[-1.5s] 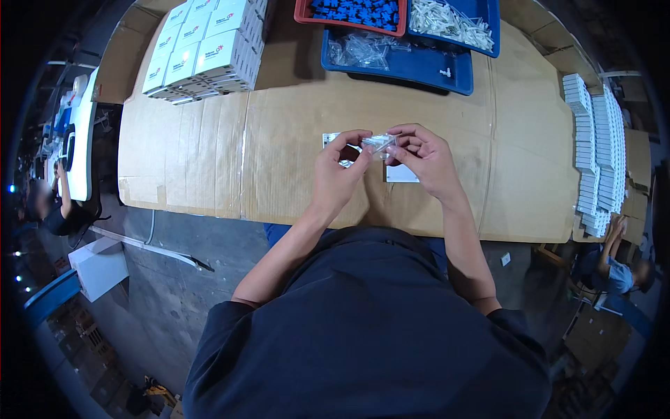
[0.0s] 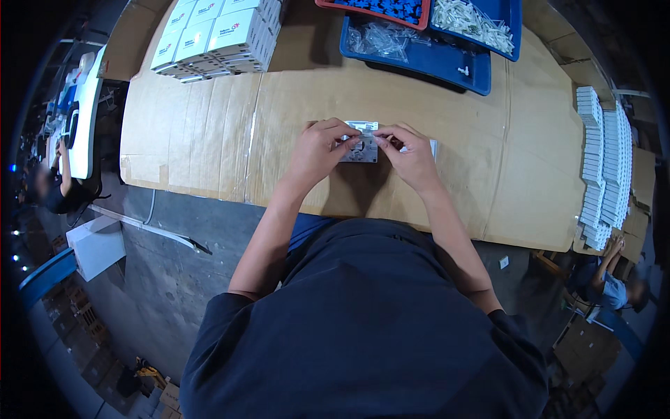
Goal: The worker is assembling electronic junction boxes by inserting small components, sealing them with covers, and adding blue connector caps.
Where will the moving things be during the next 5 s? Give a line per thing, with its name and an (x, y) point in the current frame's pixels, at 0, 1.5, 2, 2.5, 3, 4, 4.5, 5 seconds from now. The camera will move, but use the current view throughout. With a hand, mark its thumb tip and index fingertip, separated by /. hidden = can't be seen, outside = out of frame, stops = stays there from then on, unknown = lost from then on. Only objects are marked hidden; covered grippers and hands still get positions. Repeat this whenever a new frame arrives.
blue connector cap: hidden hidden hidden hidden hidden hidden outside (477, 3)
left hand: (355, 144)/(356, 133) (346, 162)/(341, 145) (344, 166)/(349, 145) (347, 166)/(349, 142) (353, 164)/(338, 119) (357, 163)/(338, 119) (357, 166)/(341, 122) (354, 166)/(345, 126)
right hand: (378, 141)/(377, 135) (366, 150)/(368, 145) (369, 150)/(364, 144) (379, 149)/(375, 143) (413, 107)/(411, 101) outside outside (504, 25)/outside

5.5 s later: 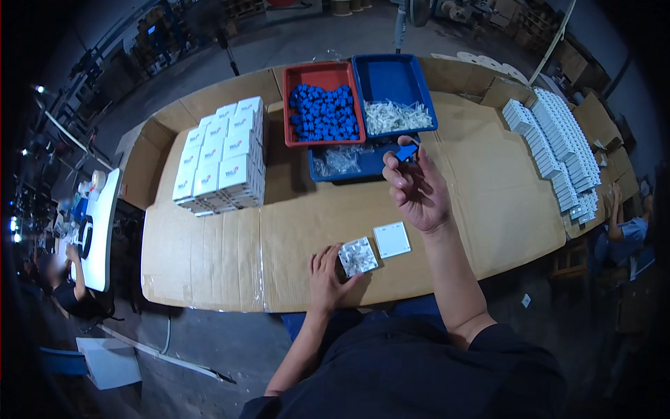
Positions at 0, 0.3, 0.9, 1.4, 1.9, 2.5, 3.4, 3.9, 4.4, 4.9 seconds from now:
clear bag of small parts: (358, 258) (358, 258) (358, 258) (358, 258) (358, 258) (358, 258) (358, 258) (358, 258) (337, 258) (348, 272)
white junction box base: (357, 257) (357, 257) (357, 257) (357, 257) (357, 257) (357, 257) (357, 257) (357, 257) (336, 259) (349, 273)
white square cover: (392, 240) (392, 240) (392, 240) (392, 240) (392, 240) (392, 240) (392, 238) (398, 218) (388, 224) (388, 244)
blue connector cap: (406, 153) (376, 213) (352, 245) (349, 250) (349, 251) (346, 247) (342, 241) (342, 241) (340, 251) (370, 278)
right hand: (423, 151)/(396, 138) (386, 201)/(375, 202) (358, 250)/(358, 235) (356, 254)/(352, 243) (355, 256)/(351, 244) (353, 260)/(354, 248) (397, 252)/(396, 230) (398, 219)/(409, 206) (383, 236)/(394, 208) (397, 234)/(376, 222)

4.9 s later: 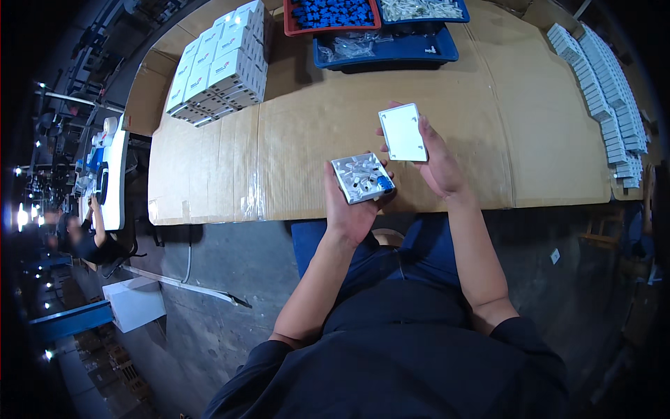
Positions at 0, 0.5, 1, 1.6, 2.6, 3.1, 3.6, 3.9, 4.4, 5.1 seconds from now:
clear bag of small parts: (360, 176) (375, 184) (379, 184) (379, 185) (382, 188) (384, 186) (384, 186) (384, 190) hidden hidden
white junction box base: (362, 178) (378, 186) (381, 186) (381, 188) (384, 189) (385, 188) (385, 188) (385, 191) (376, 195) (381, 171)
white square cover: (403, 133) (400, 144) (378, 156) (375, 162) (370, 168) (370, 167) (369, 168) (372, 171) (381, 186) (386, 178)
blue connector cap: (384, 183) (398, 193) (402, 192) (400, 193) (405, 194) (407, 194) (407, 193) (407, 197) hidden hidden
left hand: (326, 164)/(368, 154) (349, 167)/(391, 162) (348, 166)/(394, 165) (347, 168)/(390, 166) (354, 166)/(389, 162) (356, 164)/(392, 163) (356, 165)/(391, 161) (354, 166)/(387, 162) (346, 165)/(381, 162) (383, 180)/(383, 158)
right hand: (417, 122)/(391, 110) (413, 128)/(384, 124) (390, 156)/(370, 149) (383, 166)/(367, 159) (375, 170)/(366, 166) (377, 167)/(368, 166) (377, 170)/(367, 165) (380, 177)/(367, 164) (378, 206)/(363, 167) (394, 180)/(387, 172)

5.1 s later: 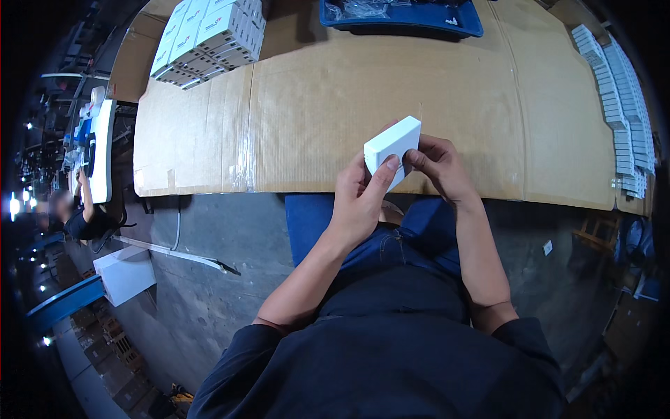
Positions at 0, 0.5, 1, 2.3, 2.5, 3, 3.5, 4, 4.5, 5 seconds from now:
white junction box base: (390, 147) (408, 138) (393, 155) (386, 157) (386, 156) (388, 153) (392, 153) (388, 146) (410, 149) (442, 146)
white square cover: (396, 155) (407, 151) (394, 163) (386, 166) (386, 165) (388, 163) (395, 165) (407, 158) (417, 152) (447, 149)
left hand: (393, 159)/(394, 132) (385, 158)/(371, 119) (394, 169)/(389, 148) (384, 175)/(376, 147) (384, 174)/(377, 146) (387, 171)/(377, 141) (374, 163)/(381, 142) (362, 154)/(380, 150) (401, 193)/(387, 159) (372, 183)/(368, 159)
right hand: (403, 157)/(395, 147) (415, 158)/(420, 134) (404, 172)/(406, 149) (396, 177)/(398, 152) (395, 174)/(398, 151) (398, 169)/(398, 145) (409, 167)/(409, 141) (421, 137)/(414, 113) (385, 178)/(422, 125) (437, 160)/(454, 128)

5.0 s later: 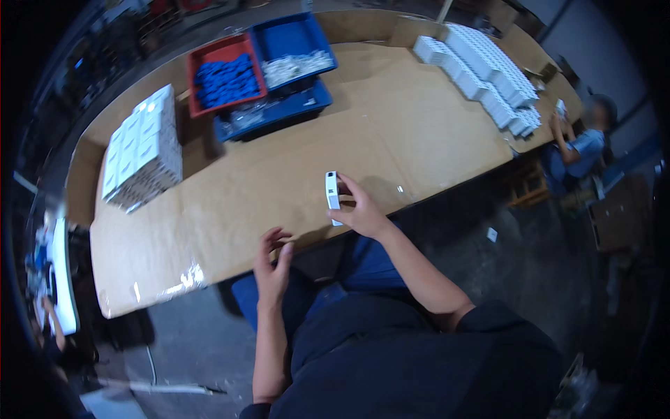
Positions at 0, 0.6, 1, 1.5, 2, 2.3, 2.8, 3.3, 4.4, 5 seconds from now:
white junction box base: (333, 198) (472, 119) (505, 94) (507, 86) (503, 90) hidden hidden hidden hidden hidden
white square cover: (337, 198) (472, 118) (505, 94) (507, 86) (503, 90) hidden hidden hidden hidden hidden
white junction box with logo: (161, 94) (161, 94) (161, 94) (161, 94) (161, 94) (161, 94) (161, 94) (161, 94) (168, 90) (181, 82)
left hand: (290, 244)/(281, 229) (327, 220)/(322, 212) (334, 216)/(328, 210) (332, 222)/(326, 217) (333, 224)/(327, 219) (337, 221)/(329, 213) (343, 209)/(336, 204) (287, 231)/(288, 224) (195, 248)/(179, 249) (196, 252)/(185, 253)
right hand: (332, 209)/(337, 181) (475, 120)/(473, 119) (498, 90)/(505, 101) (499, 84)/(507, 90) (495, 87)/(504, 87) (499, 90)/(510, 88) (433, 155)/(431, 148) (329, 231)/(327, 226) (158, 91)/(162, 83) (156, 106)/(169, 93)

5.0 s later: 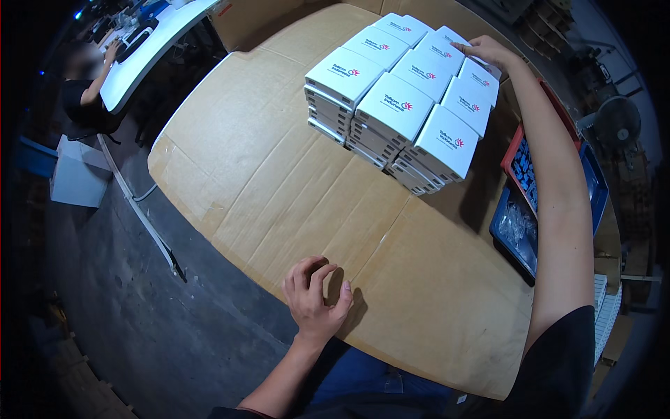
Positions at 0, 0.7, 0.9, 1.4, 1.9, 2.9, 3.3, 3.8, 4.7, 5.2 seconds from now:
white junction box with logo: (483, 63) (526, 68) (524, 195) (429, 327) (456, 321) (447, 320) stops
left hand: (344, 284)/(330, 270) (338, 278)/(327, 267) (332, 282)/(324, 269) (452, 333)/(459, 333) (474, 332)/(472, 331) (463, 332)/(462, 331) (462, 332)/(460, 328) (460, 333)/(459, 329) (468, 342)/(464, 306) (464, 345)/(464, 311)
right hand: (447, 50)/(462, 54) (544, 90)/(554, 74) (554, 234)/(567, 196) (450, 354)/(461, 334) (456, 360)/(483, 331) (458, 360)/(473, 330) (458, 358)/(471, 330) (459, 358)/(468, 329) (454, 356)/(463, 336) (457, 358)/(463, 339)

